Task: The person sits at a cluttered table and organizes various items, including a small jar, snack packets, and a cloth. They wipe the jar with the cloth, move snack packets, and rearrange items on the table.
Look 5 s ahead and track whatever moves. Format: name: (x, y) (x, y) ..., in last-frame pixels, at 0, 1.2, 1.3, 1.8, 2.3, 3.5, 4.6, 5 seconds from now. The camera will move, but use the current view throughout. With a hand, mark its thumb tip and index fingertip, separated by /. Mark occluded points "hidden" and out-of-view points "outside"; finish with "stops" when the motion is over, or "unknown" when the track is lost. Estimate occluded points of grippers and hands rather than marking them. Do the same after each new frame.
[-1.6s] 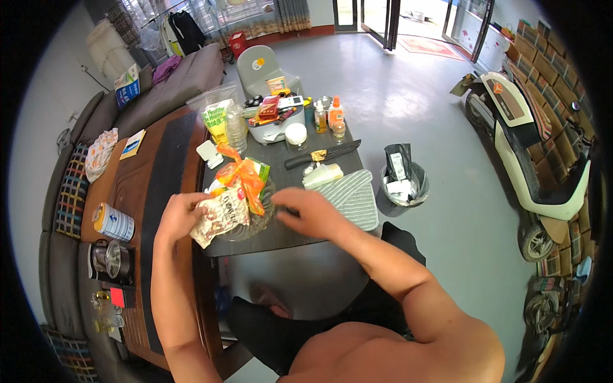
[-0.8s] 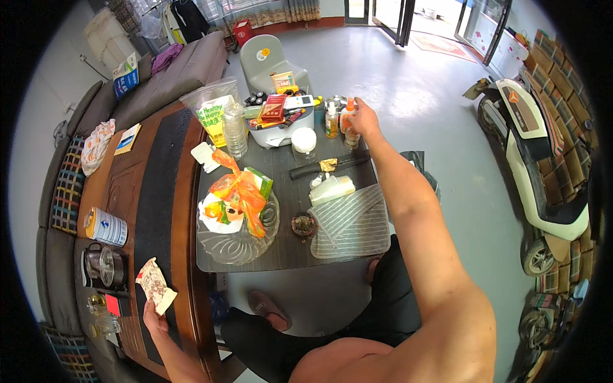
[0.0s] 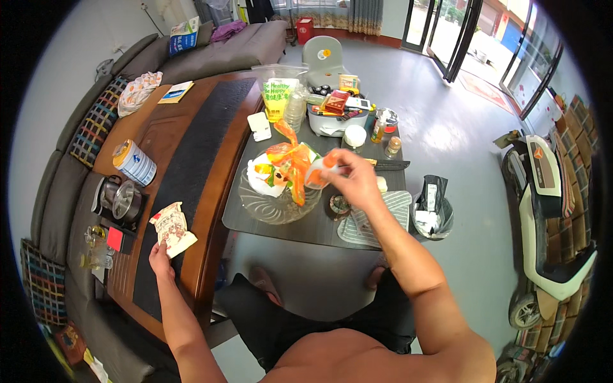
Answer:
orange spray bottle: (321, 170) (304, 191) stops
small amber spray bottle: (379, 127) (380, 128) (380, 127) (384, 126) (294, 194) (285, 202) stops
clear jar with white lid: (353, 139) (353, 139) (353, 139) (353, 139) (353, 139) (353, 139) (356, 139) (366, 138)
left hand: (163, 240)/(164, 238) (162, 242)/(163, 239) (162, 242)/(163, 240) (164, 243)/(165, 240) (164, 240)/(165, 238) (160, 242)/(162, 238) (165, 245)/(164, 242) (177, 236)/(175, 234)
right hand: (323, 173)/(327, 159) (388, 122)/(393, 110) (387, 120)/(387, 106) (391, 118)/(393, 116) (306, 186)/(312, 183) (406, 136)/(412, 131) (349, 147)/(366, 125) (363, 146)/(378, 122)

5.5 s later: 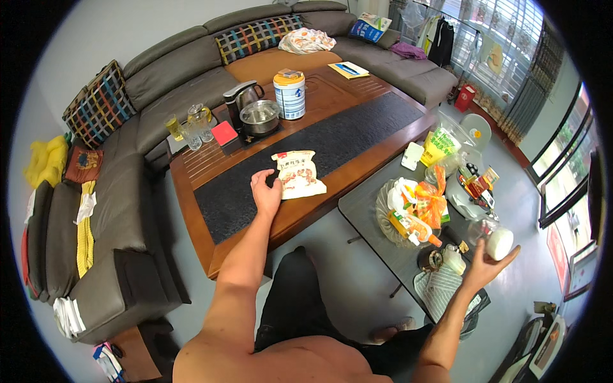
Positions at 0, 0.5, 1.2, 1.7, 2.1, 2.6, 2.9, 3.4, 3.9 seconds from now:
clear jar with white lid: (491, 239) (335, 250) (209, 149) (212, 139) (203, 141) (210, 136) stops
clear plastic bottle: (446, 167) (446, 167) (446, 167) (446, 167) (446, 167) (446, 167) (446, 167) (440, 168) (441, 142)
left hand: (277, 180)/(272, 173) (341, 269)/(342, 235) (220, 151)/(205, 146) (216, 151)/(205, 149) (200, 155)/(201, 148) (236, 127)/(237, 127) (423, 141)/(423, 142) (450, 160)/(458, 148) (426, 126)/(424, 123)
right hand: (484, 238)/(516, 244) (331, 277)/(361, 242) (433, 339)/(442, 331) (427, 342)/(435, 336) (422, 337)/(430, 331) (425, 335)/(431, 331) (458, 307)/(464, 304) (435, 333)/(441, 330) (436, 333)/(442, 330)

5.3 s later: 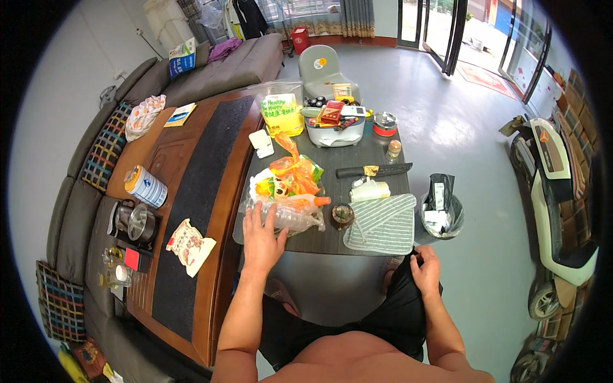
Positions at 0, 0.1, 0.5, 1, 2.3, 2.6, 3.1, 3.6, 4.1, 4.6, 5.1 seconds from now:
clear plastic bottle: (288, 217) (291, 216) (300, 207) (301, 210) (294, 211) stops
small brown ceramic jar: (342, 215) (342, 215) (342, 215) (342, 215) (336, 243) (282, 276) (150, 279) (140, 276) (141, 281) (136, 279) (195, 266)
left hand: (284, 230)/(274, 205) (287, 230)/(277, 205) (294, 227)/(282, 206) (294, 229)/(282, 205) (320, 272)/(303, 239) (303, 284)/(279, 249) (157, 271)/(149, 271) (149, 274)/(139, 282) (150, 278)/(140, 288) (143, 274)/(139, 280) (175, 277)/(200, 251)
right hand: (414, 257)/(417, 250) (414, 257)/(417, 250) (414, 257)/(417, 251) (415, 257)/(418, 250) (337, 253)/(345, 215) (293, 286)/(282, 251) (347, 263)/(342, 237) (429, 250)/(431, 235) (425, 255)/(426, 242) (425, 253)/(424, 241) (334, 272)/(332, 255)

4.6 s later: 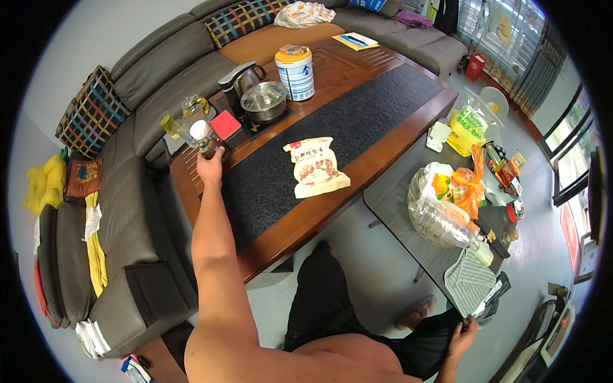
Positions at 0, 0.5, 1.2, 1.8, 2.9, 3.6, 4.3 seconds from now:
small brown ceramic jar: (209, 146) (346, 205) (461, 337) (470, 331) (451, 329) stops
gray striped cloth: (469, 282) (469, 282) (472, 284) (473, 330) (452, 329) (460, 324) (440, 306)
left hand: (222, 147)/(210, 150) (314, 199)/(353, 189) (458, 289)/(471, 276) (463, 339)/(470, 326) (464, 310)/(461, 311) (453, 326)/(455, 316) (440, 284)/(449, 282)
right hand: (463, 326)/(470, 317) (431, 295)/(442, 283) (468, 342)/(466, 326) (473, 333)/(470, 321) (463, 326)/(453, 310) (455, 323)/(453, 316) (469, 330)/(461, 316)

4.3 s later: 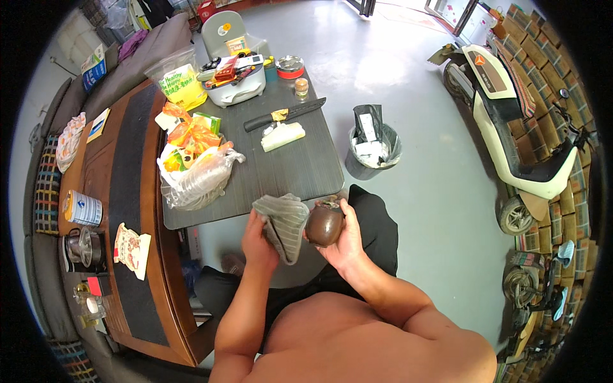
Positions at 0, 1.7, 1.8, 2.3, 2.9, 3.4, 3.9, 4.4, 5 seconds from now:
small brown ceramic jar: (325, 223) (303, 214) (302, 214) (317, 206) (311, 227) (307, 226) (306, 229) (308, 237) (305, 232)
gray striped cloth: (284, 223) (284, 206) (284, 206) (297, 206) (290, 210) (293, 209) (281, 215) (296, 251) (290, 230)
left hand: (259, 212)/(270, 198) (286, 212)/(283, 201) (285, 209)/(282, 198) (298, 227)/(295, 201) (274, 204)/(283, 196) (282, 221)/(288, 202) (288, 231)/(280, 212) (293, 214)/(303, 211) (293, 215)/(296, 211)
right hand: (344, 200)/(320, 200) (323, 204)/(311, 198) (321, 206)/(309, 200) (332, 192)/(312, 196) (328, 202)/(307, 206) (316, 221)/(315, 202) (319, 219)/(311, 209) (325, 230)/(311, 214) (316, 226)/(317, 215)

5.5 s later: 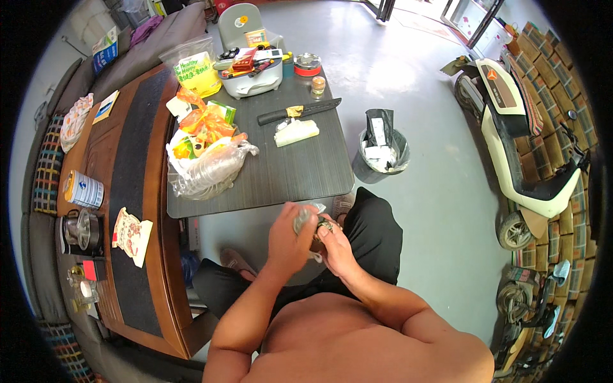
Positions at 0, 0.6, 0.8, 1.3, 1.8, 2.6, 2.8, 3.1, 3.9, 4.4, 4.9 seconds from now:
small brown ceramic jar: (319, 235) (341, 217) (344, 213) (195, 249) (104, 292) (106, 287) (105, 302) (99, 291) stops
gray striped cloth: (306, 217) (318, 159) (301, 163) stops
left hand: (313, 218)/(313, 210) (324, 164)/(317, 138) (319, 190)/(322, 167) (226, 250)/(193, 224) (113, 289)/(100, 296) (113, 277)/(107, 291) (111, 291)/(112, 302) (105, 255)/(109, 254) (204, 179)/(186, 163) (172, 163)/(163, 153) (194, 188)/(200, 190)
right hand: (320, 229)/(309, 221) (356, 217)/(343, 203) (350, 212)/(350, 197) (293, 241)/(281, 225) (381, 182)/(383, 177) (377, 195)/(383, 190) (368, 195)/(372, 192) stops

